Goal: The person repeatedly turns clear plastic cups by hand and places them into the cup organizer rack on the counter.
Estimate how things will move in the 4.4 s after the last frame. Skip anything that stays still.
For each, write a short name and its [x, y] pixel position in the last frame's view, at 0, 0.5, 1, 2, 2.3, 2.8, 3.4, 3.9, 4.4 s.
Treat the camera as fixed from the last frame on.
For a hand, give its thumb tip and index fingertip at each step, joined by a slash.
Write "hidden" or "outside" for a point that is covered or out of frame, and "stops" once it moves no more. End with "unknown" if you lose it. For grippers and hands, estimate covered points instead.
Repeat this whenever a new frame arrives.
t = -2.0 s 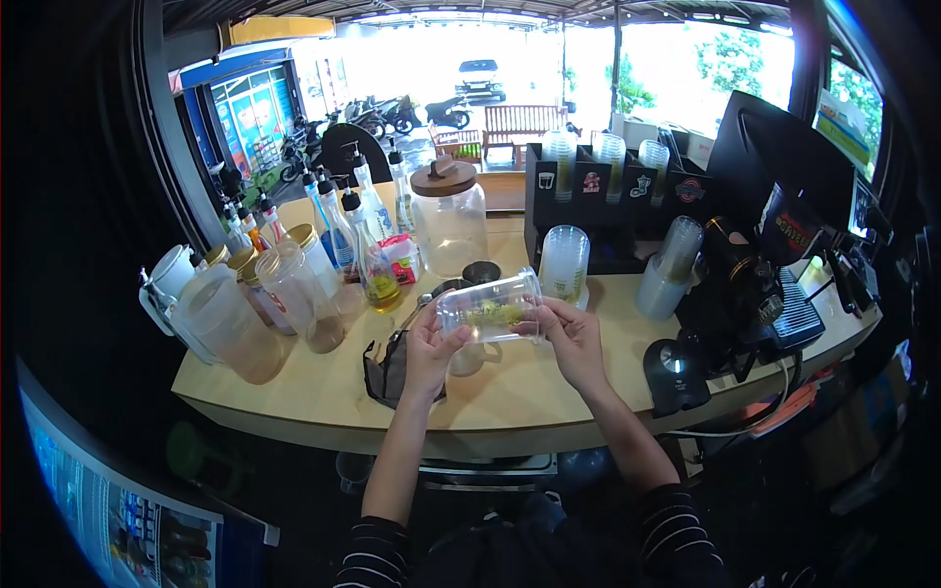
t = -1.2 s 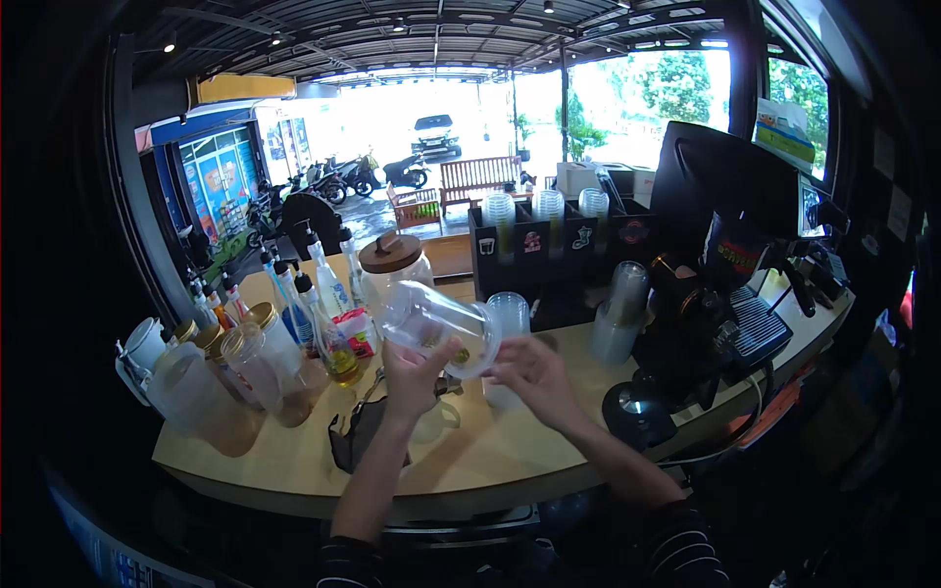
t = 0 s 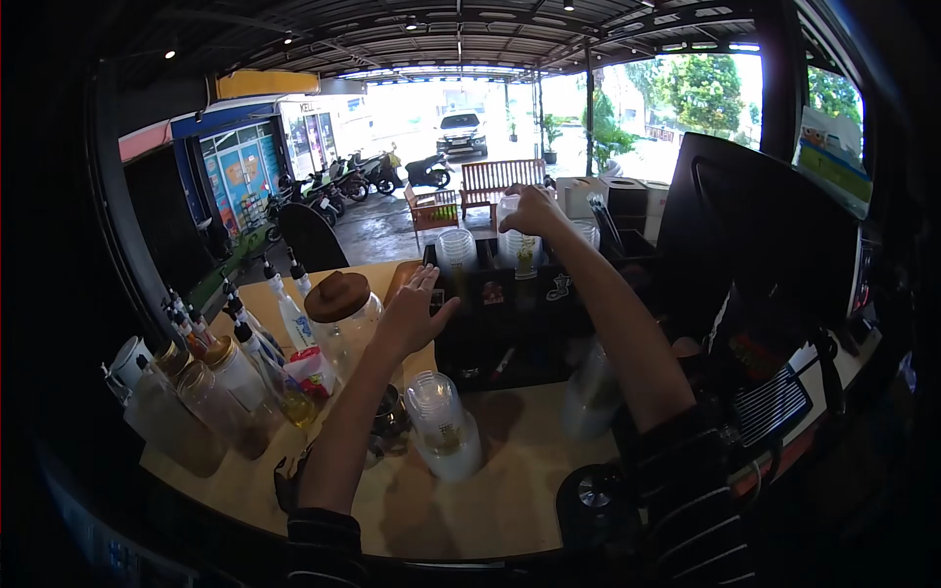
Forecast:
clear plastic cup with yellow logo: hidden hidden hidden [442, 413] [441, 412] [442, 406] [336, 446] [320, 457] [328, 452]
left hand: [453, 302]/[432, 268] [452, 300]/[433, 267] [402, 355]/[395, 319] [459, 471]/[432, 419] [459, 472]/[429, 418] [458, 471]/[430, 419] [319, 479]/[288, 396] [304, 462]/[302, 436] [314, 476]/[288, 425]
right hand: [499, 229]/[508, 195] [503, 254]/[513, 222] [467, 249]/[491, 210] [422, 463]/[453, 404] [421, 462]/[451, 406] [418, 455]/[451, 401] [387, 474]/[369, 415] [349, 472]/[339, 457] [371, 459]/[365, 448]

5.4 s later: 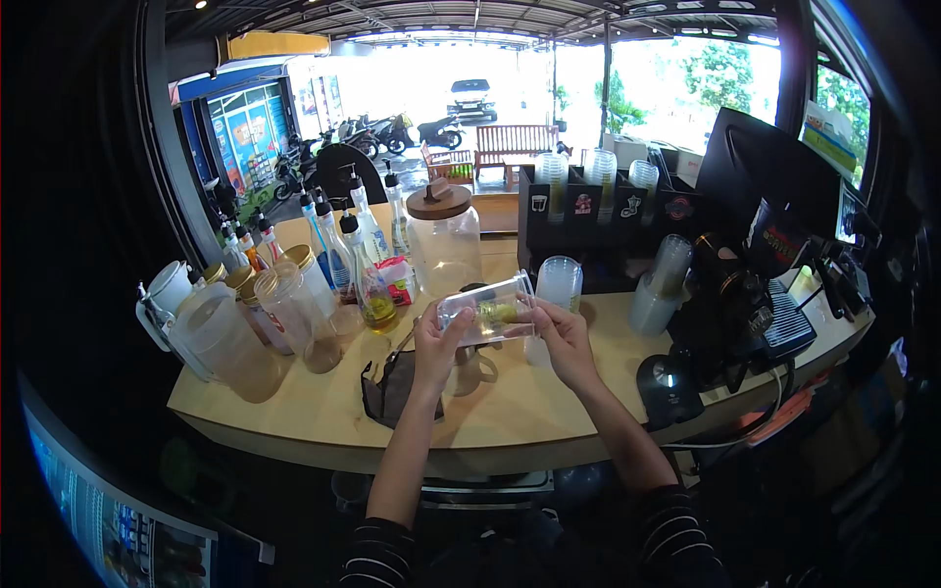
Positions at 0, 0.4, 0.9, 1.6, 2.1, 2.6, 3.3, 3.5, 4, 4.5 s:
clear plastic cup with yellow logo: [487, 312] [490, 299] [499, 230] [554, 149] [548, 164] stops
clear plastic cup with yellow logo: hidden hidden hidden hidden hidden hidden [558, 296] [559, 295] [585, 240] [478, 275]
stack of clear plastic cups: [556, 298] [556, 298] [556, 298] [556, 298] [556, 298] [556, 298] [555, 323] [555, 322] [572, 310] [574, 302]
left hand: [466, 310]/[463, 298] [476, 293]/[469, 284] [528, 248]/[487, 204] [547, 218]/[537, 178] [547, 216]/[540, 178] [556, 218]/[544, 183] [569, 355]/[530, 292] [568, 351]/[529, 292] [581, 334]/[545, 277] [452, 271]/[448, 255]
right hand: [535, 308]/[517, 292] [534, 309]/[512, 299] [552, 247]/[563, 207] [546, 145]/[548, 111] [538, 175]/[543, 144] [542, 170]/[557, 141] [544, 348]/[574, 289] [545, 344]/[568, 295] [576, 293]/[606, 244] [528, 309]/[525, 268]

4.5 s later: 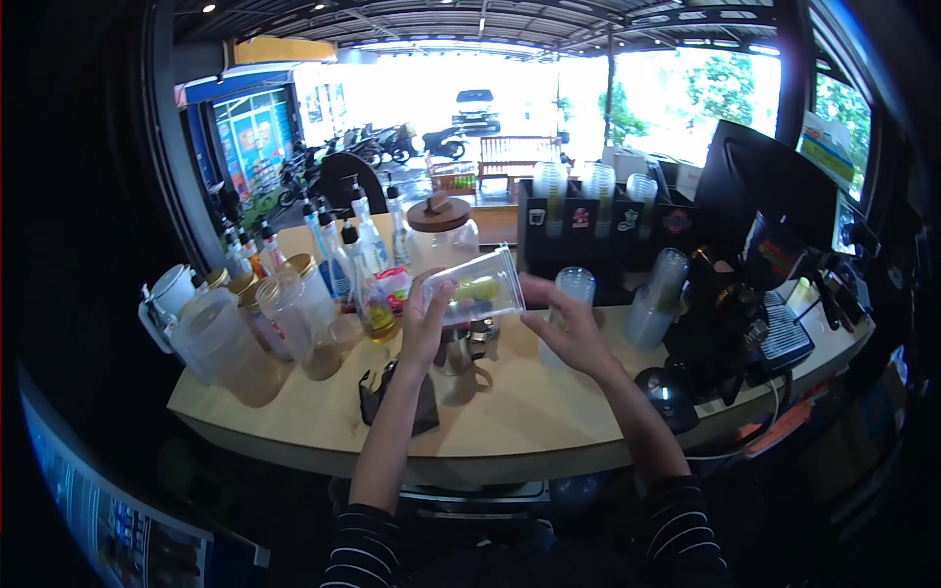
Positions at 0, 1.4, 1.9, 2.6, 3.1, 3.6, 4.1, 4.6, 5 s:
clear plastic cup with yellow logo: [473, 288] [558, 257] [576, 145] [546, 172] stops
clear plastic cup with yellow logo: hidden hidden hidden hidden hidden [570, 305] [584, 311] [574, 299] [568, 262]
stack of clear plastic cups: [569, 306] [569, 306] [569, 306] [569, 306] [569, 306] [565, 330] [564, 335] [558, 345] [561, 330]
left hand: [448, 284]/[446, 268] [578, 284]/[545, 233] [558, 222]/[534, 185] [548, 228]/[534, 193] [560, 231]/[544, 194] [542, 316]/[540, 295] [570, 360]/[545, 310] [574, 368]/[554, 323] [552, 323]/[508, 278]
right hand: [522, 322]/[519, 282] [567, 292]/[589, 228] [566, 148]/[580, 109] [536, 181]/[546, 153] [539, 174]/[563, 148] [557, 334]/[589, 287] [558, 351]/[585, 312] [553, 343]/[582, 301] [560, 313]/[603, 250]

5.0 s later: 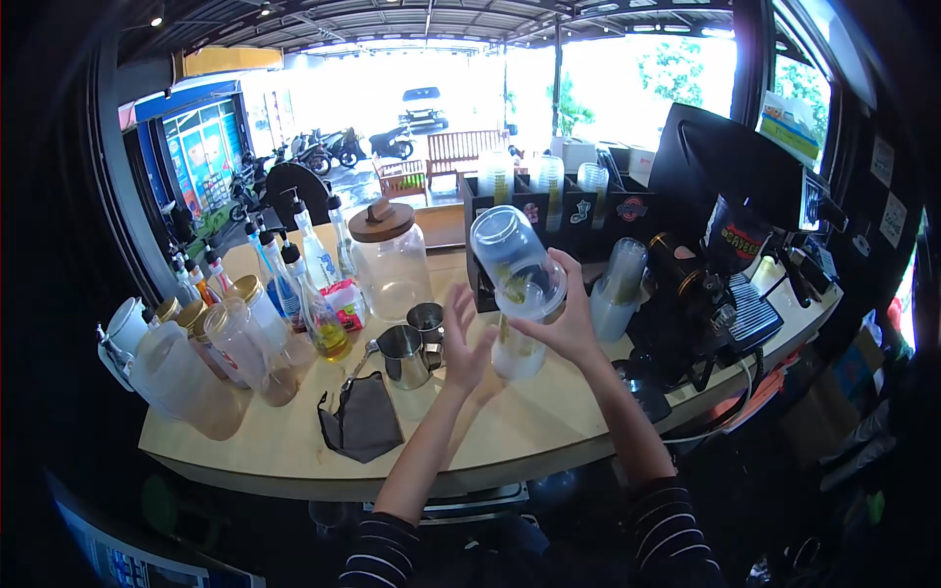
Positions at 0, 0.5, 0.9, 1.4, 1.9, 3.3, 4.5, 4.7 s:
clear plastic cup with yellow logo: [518, 265] [425, 317] [417, 325] [443, 293] [555, 207] [592, 174] stops
left hand: [507, 329]/[457, 285] [408, 317]/[390, 290] [396, 336]/[385, 306] [451, 297]/[429, 270] [571, 238]/[533, 180] [562, 232]/[546, 185] [530, 371]/[498, 319] [530, 375]/[498, 319]
right hand: [514, 320]/[555, 249] [482, 309]/[464, 305] [467, 309]/[444, 310] [493, 318]/[481, 305] [553, 224]/[562, 170] [580, 184]/[583, 159] [510, 366]/[526, 319] [511, 368]/[531, 325]

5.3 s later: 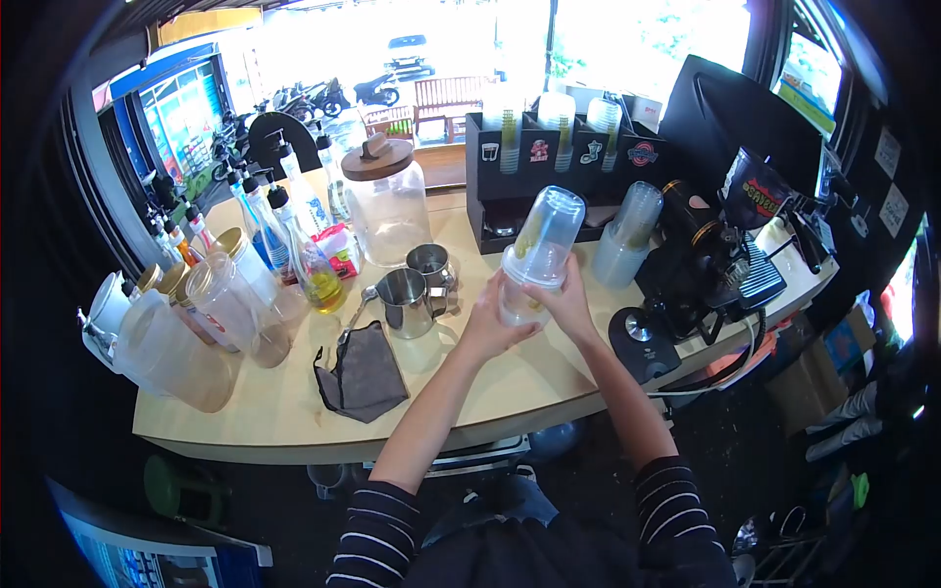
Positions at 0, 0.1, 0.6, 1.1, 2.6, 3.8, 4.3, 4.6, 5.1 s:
clear plastic cup with yellow logo: [544, 238] [534, 249] [524, 255] [548, 192] [482, 243] [572, 90] [557, 106] stops
left hand: [540, 328]/[506, 266] [540, 323]/[503, 263] [534, 317]/[500, 270] [520, 294]/[479, 247] [469, 255]/[453, 228] [559, 159]/[542, 120] [557, 159]/[546, 121] [567, 148]/[550, 112] [506, 241]/[500, 223]
right hand: [522, 291]/[548, 250] [520, 300]/[544, 257] [512, 305]/[537, 260] [540, 261]/[564, 207] [542, 260]/[517, 245] [550, 83]/[558, 53] [541, 113]/[547, 86] [543, 111]/[559, 83] [543, 266]/[551, 207]

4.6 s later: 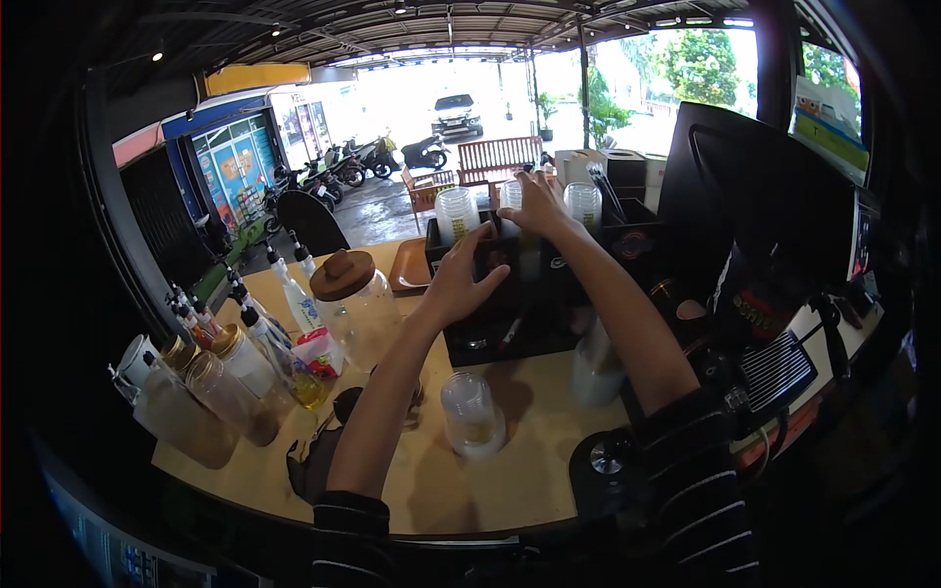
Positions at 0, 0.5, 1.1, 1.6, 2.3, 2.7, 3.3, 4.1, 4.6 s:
clear plastic cup with yellow logo: hidden hidden [473, 405] [474, 395] [362, 411] [351, 434] [360, 429] [380, 432] [380, 432]
stack of clear plastic cups: [472, 415] [472, 415] [461, 434] [459, 433] [446, 429] stops
left hand: [505, 268]/[488, 224] [426, 383]/[430, 358] [457, 451]/[444, 398] [478, 464]/[450, 395] [349, 419]/[326, 362] [336, 451]/[327, 407] [347, 450]/[326, 396] [372, 444]/[359, 398] [369, 446]/[360, 396]
right hand: [501, 213]/[520, 174] [453, 417]/[481, 342] [456, 451]/[484, 395] [452, 441]/[483, 390] [403, 453]/[421, 386] [392, 423]/[382, 412] [401, 426]/[396, 407] [418, 425]/[410, 409] [419, 423]/[411, 411]

